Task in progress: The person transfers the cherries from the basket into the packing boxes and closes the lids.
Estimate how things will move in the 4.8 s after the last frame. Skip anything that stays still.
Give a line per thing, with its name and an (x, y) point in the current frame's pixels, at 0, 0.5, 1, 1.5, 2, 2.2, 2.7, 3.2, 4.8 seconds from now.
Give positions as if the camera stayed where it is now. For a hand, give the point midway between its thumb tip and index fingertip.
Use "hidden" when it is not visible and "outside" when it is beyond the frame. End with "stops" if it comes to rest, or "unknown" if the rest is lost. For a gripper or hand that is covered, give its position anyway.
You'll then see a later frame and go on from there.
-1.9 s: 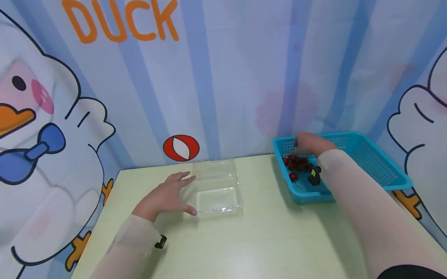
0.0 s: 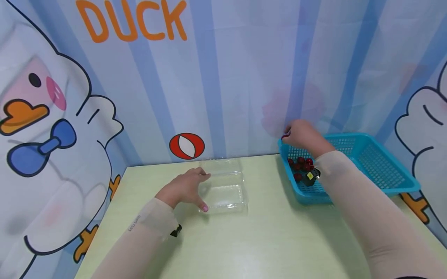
dark red cherry: (287, 133) (239, 164) (215, 193) (212, 198) (206, 196) stops
dark red cherry: hidden (315, 168) (315, 168) (315, 168) (315, 168) (315, 168) hidden hidden (316, 158)
right hand: (278, 139) (236, 165) (216, 191) (214, 195) (224, 175) (234, 161) (270, 147) (298, 155) (306, 156)

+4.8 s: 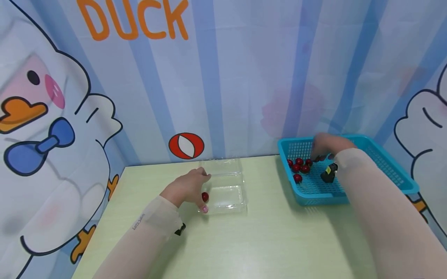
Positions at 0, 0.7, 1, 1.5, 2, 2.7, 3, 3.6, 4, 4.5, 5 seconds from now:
dark red cherry: (316, 159) (264, 156) (238, 177) (216, 202) (210, 203) stops
dark red cherry: (298, 178) (298, 178) (298, 178) (298, 178) (298, 178) (298, 178) (298, 178) (298, 178) (298, 178) (298, 176) (294, 153)
right hand: (306, 157) (258, 157) (236, 175) (217, 198) (214, 193) (254, 161) (274, 152) (287, 172) (286, 175) (292, 174) (289, 155)

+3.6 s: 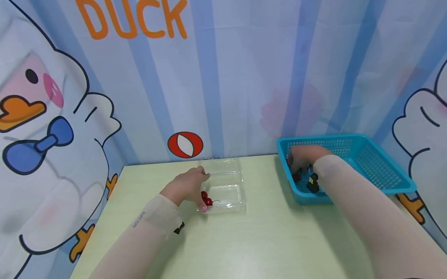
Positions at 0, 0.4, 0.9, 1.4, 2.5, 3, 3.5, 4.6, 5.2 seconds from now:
dark red cherry: (297, 177) (297, 177) (297, 175) (293, 153) (225, 178) (217, 189) (213, 192) (222, 187) (222, 187)
right hand: (286, 171) (285, 174) (291, 173) (288, 154) (225, 177) (217, 188) (218, 188) (293, 148) (301, 161)

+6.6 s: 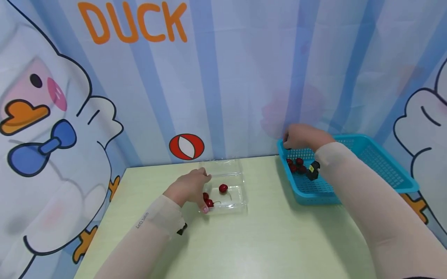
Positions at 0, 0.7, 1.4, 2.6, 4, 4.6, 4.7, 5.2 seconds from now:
dark red cherry: (286, 139) (233, 174) (221, 199) stops
dark red cherry: (302, 169) (302, 169) (302, 169) (302, 169) (301, 169) (303, 156) (301, 151) (271, 143)
right hand: (279, 147) (230, 173) (221, 197) (277, 151) (293, 169) (293, 154) (291, 151) (263, 149)

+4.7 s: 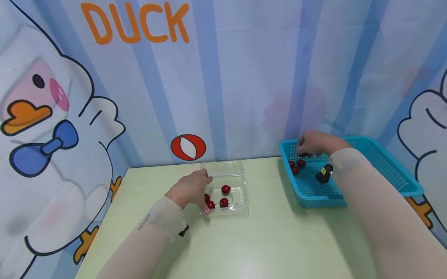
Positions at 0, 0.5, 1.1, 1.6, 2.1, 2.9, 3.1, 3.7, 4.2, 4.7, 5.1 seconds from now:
dark red cherry: (303, 153) (273, 144) (233, 184) (228, 192) (237, 194) stops
dark red cherry: (301, 164) (301, 164) (301, 164) (301, 164) (301, 164) (301, 164) (301, 164) (301, 164) (302, 164) (305, 159) (297, 139)
right hand: (293, 152) (264, 150) (231, 184) (230, 192) (231, 180) (282, 147) (287, 151) (293, 162) (293, 166) (295, 160) (293, 145)

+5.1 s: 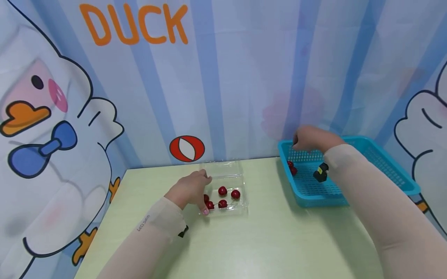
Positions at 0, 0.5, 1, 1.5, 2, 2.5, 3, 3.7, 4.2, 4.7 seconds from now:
dark red cherry: (295, 140) (256, 155) (229, 191) (227, 198) stops
dark red cherry: (293, 170) (293, 170) (293, 170) (293, 170) (293, 170) (293, 170) (293, 170) (294, 170) (294, 163) (269, 147)
right hand: (291, 146) (251, 157) (227, 191) (225, 196) (236, 175) (269, 149) (285, 155) (284, 171) (288, 162) (262, 154)

